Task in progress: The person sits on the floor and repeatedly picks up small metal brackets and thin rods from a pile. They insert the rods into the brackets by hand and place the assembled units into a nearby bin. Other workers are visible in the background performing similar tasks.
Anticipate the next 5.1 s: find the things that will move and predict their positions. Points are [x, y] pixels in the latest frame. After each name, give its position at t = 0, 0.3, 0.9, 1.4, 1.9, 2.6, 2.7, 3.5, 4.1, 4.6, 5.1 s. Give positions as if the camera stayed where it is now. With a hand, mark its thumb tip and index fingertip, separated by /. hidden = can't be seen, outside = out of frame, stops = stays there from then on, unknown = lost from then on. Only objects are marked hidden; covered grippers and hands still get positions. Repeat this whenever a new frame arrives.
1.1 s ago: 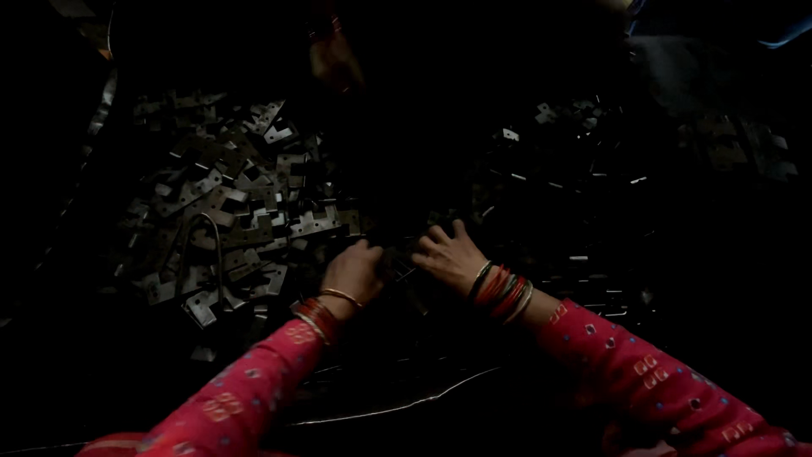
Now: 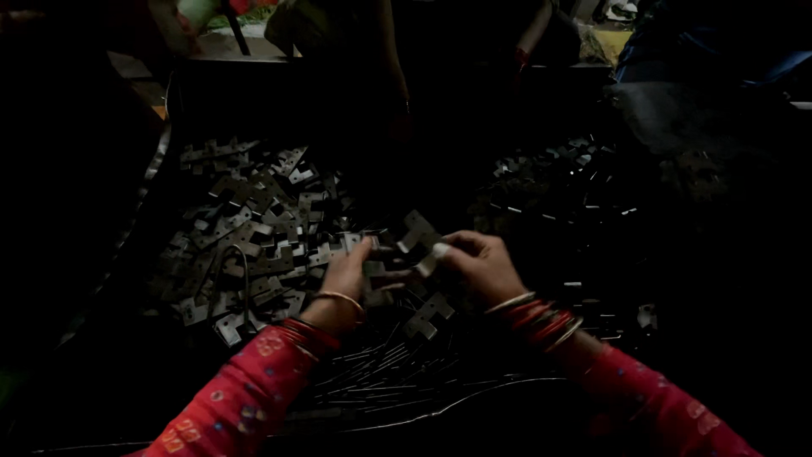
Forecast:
notched metal hinge bracket: [420, 239] [400, 282] [505, 166] [745, 140] [761, 172] hidden hidden hidden hidden hidden hidden
left hand: [366, 235]/[387, 247] [364, 234]/[385, 253] [389, 220]/[412, 241] [419, 306]/[400, 304] [396, 443]/[377, 413] [386, 298]/[369, 284] [371, 298]/[357, 286] [357, 350]/[329, 360] [369, 337]/[341, 340] [351, 342]/[334, 332] [359, 318]/[357, 314]
right hand: [437, 250]/[432, 248] [393, 301]/[398, 276] [505, 190]/[519, 171] [703, 151]/[759, 141] [482, 272]/[487, 241] [435, 299]/[432, 289] [439, 301]/[436, 295] [437, 293]/[425, 272] [438, 290]/[437, 280] [443, 293]/[437, 283] [443, 302]/[450, 286]

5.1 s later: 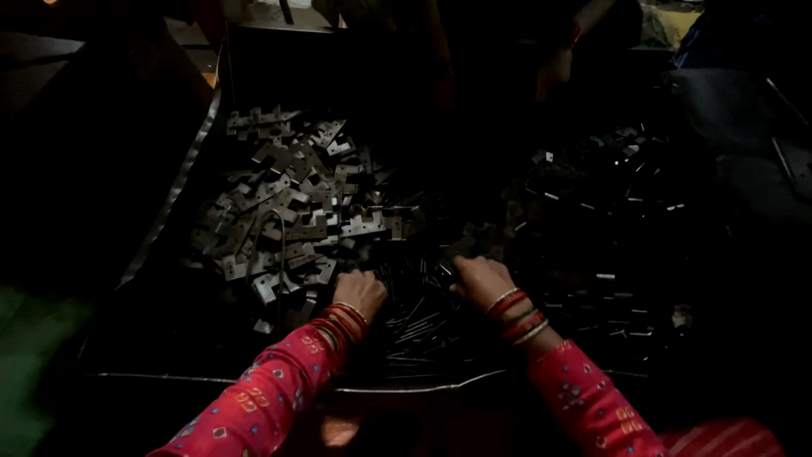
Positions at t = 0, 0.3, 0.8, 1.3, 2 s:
left hand: [369, 293]/[367, 289] [380, 286]/[374, 272] [349, 237]/[355, 250] [407, 319]/[404, 312] [369, 259]/[390, 265]
right hand: [452, 286]/[461, 271] [452, 290]/[461, 275] [437, 297]/[454, 288] [463, 268]/[474, 255] [455, 259]/[459, 257]

